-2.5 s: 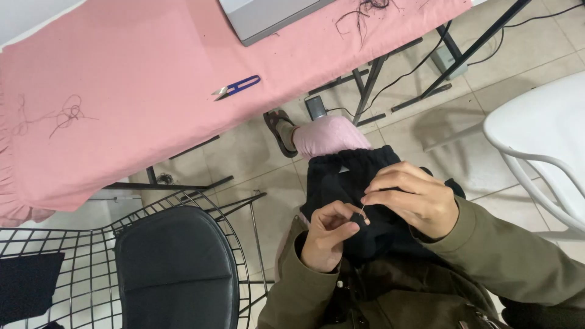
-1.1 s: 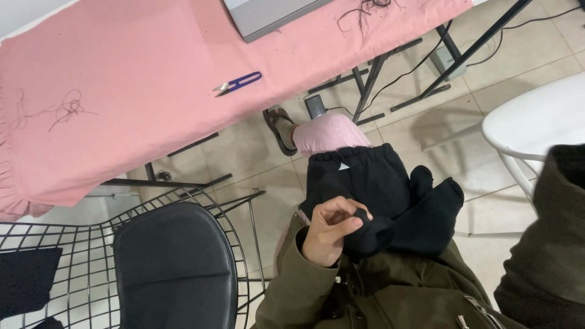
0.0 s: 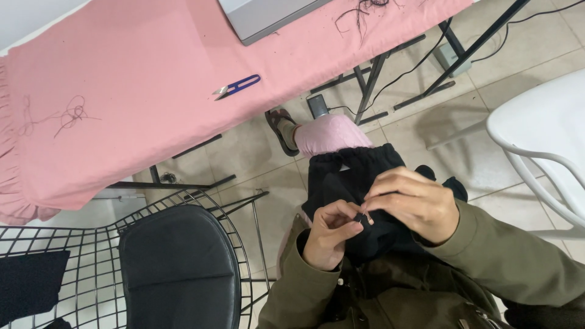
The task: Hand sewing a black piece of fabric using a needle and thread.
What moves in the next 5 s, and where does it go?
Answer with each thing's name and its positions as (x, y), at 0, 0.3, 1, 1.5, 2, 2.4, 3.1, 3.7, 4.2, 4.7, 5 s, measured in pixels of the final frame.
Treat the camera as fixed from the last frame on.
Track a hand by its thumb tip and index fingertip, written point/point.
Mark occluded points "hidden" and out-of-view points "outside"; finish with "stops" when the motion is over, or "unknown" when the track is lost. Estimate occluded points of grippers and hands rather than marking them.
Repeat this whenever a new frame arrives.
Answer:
black fabric garment: (360, 194) (364, 187) (375, 196) (374, 196) (367, 192) (367, 193) (367, 193) (378, 196) (380, 197) (368, 191) (367, 192)
sewing needle with thread: (362, 215) (359, 232) hidden hidden (367, 209) (367, 210) (366, 217) hidden hidden (374, 209) (373, 208)
right hand: (376, 210)/(368, 202) (368, 228)/(360, 213) unknown

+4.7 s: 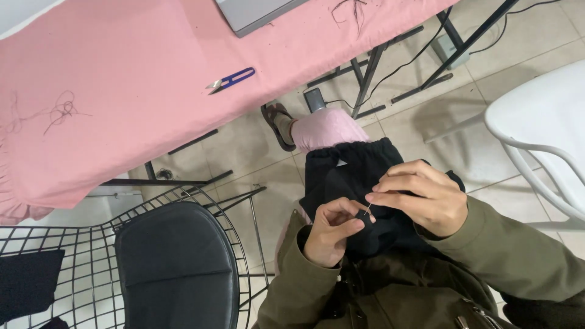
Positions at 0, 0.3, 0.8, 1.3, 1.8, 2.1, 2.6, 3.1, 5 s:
black fabric garment: (364, 188) (363, 189) (363, 190) (363, 190) (367, 186) (369, 185) (376, 193) stops
sewing needle with thread: (369, 207) (368, 206) (368, 209) (364, 219) (367, 231) (368, 240) (372, 230) (375, 221) hidden
right hand: (385, 205)/(373, 196) (386, 200)/(373, 192) (385, 205)/(371, 196) (382, 210)/(368, 200) (368, 232)/(366, 214) (377, 242)/(368, 229) (482, 318)/(450, 316) (389, 230)/(389, 220) (457, 151)/(447, 127)

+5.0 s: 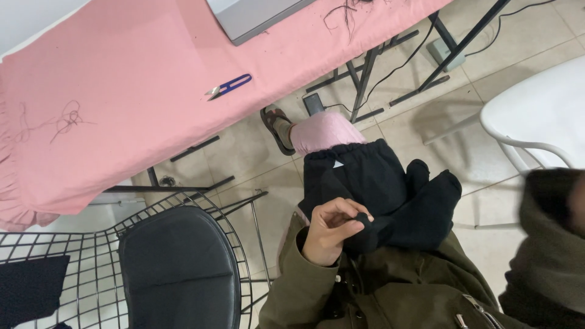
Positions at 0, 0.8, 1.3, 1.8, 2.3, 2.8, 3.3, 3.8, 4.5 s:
black fabric garment: (375, 194) (357, 195) (364, 195) (362, 195) (364, 199) (367, 194) (376, 193) stops
left hand: (361, 227)/(355, 223) (352, 221)/(353, 218) (354, 222)/(353, 219) (354, 218)/(354, 217) (357, 180)/(356, 172) (361, 185)/(355, 181) (366, 169)/(362, 168) (368, 174)/(368, 170) (355, 166)/(359, 165)
right hand: (447, 151)/(436, 128) (401, 206)/(406, 219) (382, 217)/(387, 218) (384, 205)/(387, 211) (375, 191)/(369, 184) (377, 178)/(373, 173) (382, 171)/(382, 169) (380, 188)/(377, 182) (438, 145)/(427, 146)

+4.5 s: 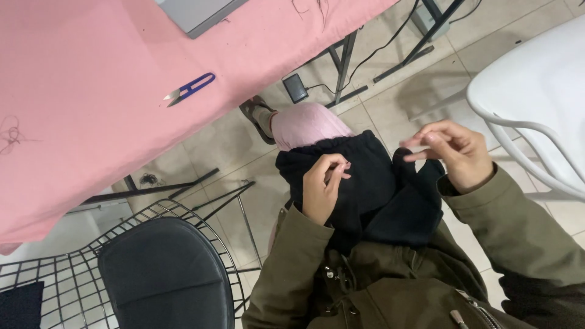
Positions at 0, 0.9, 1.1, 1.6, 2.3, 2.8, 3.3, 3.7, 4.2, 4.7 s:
left hand: (342, 163)/(346, 162) (336, 162)/(340, 164) (336, 162)/(340, 163) (338, 164)/(342, 163) (340, 165)/(342, 165) (340, 166)/(342, 163) (337, 162)/(340, 162) (340, 163)/(342, 163) (334, 163)/(331, 161) (338, 161)/(341, 160)
right hand: (431, 135)/(419, 137) (521, 82)/(525, 92) (397, 128)/(397, 130) (362, 158)/(350, 153) (357, 158)/(348, 153) (347, 176)/(344, 167) (485, 160)/(478, 165) (378, 180)/(377, 163) (367, 167)/(365, 162) (368, 172)/(366, 170)

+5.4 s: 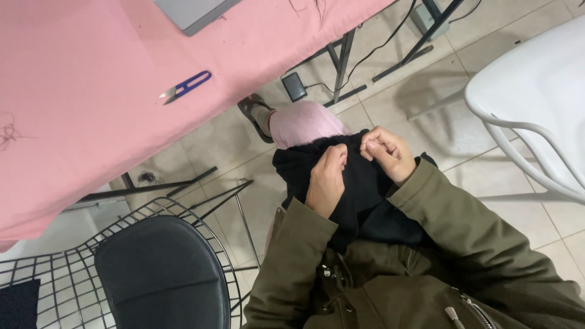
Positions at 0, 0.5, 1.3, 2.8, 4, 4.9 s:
left hand: (342, 156)/(346, 150) (337, 163)/(336, 154) (350, 168)/(350, 164) (346, 156)/(344, 155) stops
right hand: (369, 142)/(364, 146) (358, 161)/(358, 148) (362, 173)/(359, 170) (366, 155)/(364, 149) (405, 157)/(403, 154) (366, 163)/(365, 154)

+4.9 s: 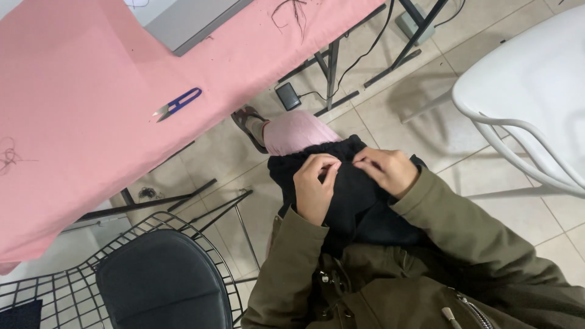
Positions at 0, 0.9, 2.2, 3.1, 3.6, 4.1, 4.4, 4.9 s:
black fabric garment: (355, 196) (360, 195) (351, 212) (347, 191) (347, 198) (345, 200) (345, 200) (352, 213)
blue thread snips: (178, 103) (178, 103) (178, 103) (333, 95) (351, 172) (348, 170) (347, 169) (350, 176)
left hand: (336, 162)/(334, 160) (341, 165)/(345, 159) (349, 178)/(346, 170) (338, 172)/(324, 160) (334, 163)/(332, 158) (334, 165)/(333, 160) (334, 165)/(332, 162) (331, 160)/(332, 157)
right hand: (358, 167)/(356, 158) (371, 135)/(366, 147) (303, 199)/(301, 186) (330, 100)/(325, 91) (353, 170)/(351, 183) (351, 162)/(350, 179) (351, 163)/(349, 180) (341, 191)/(326, 173)

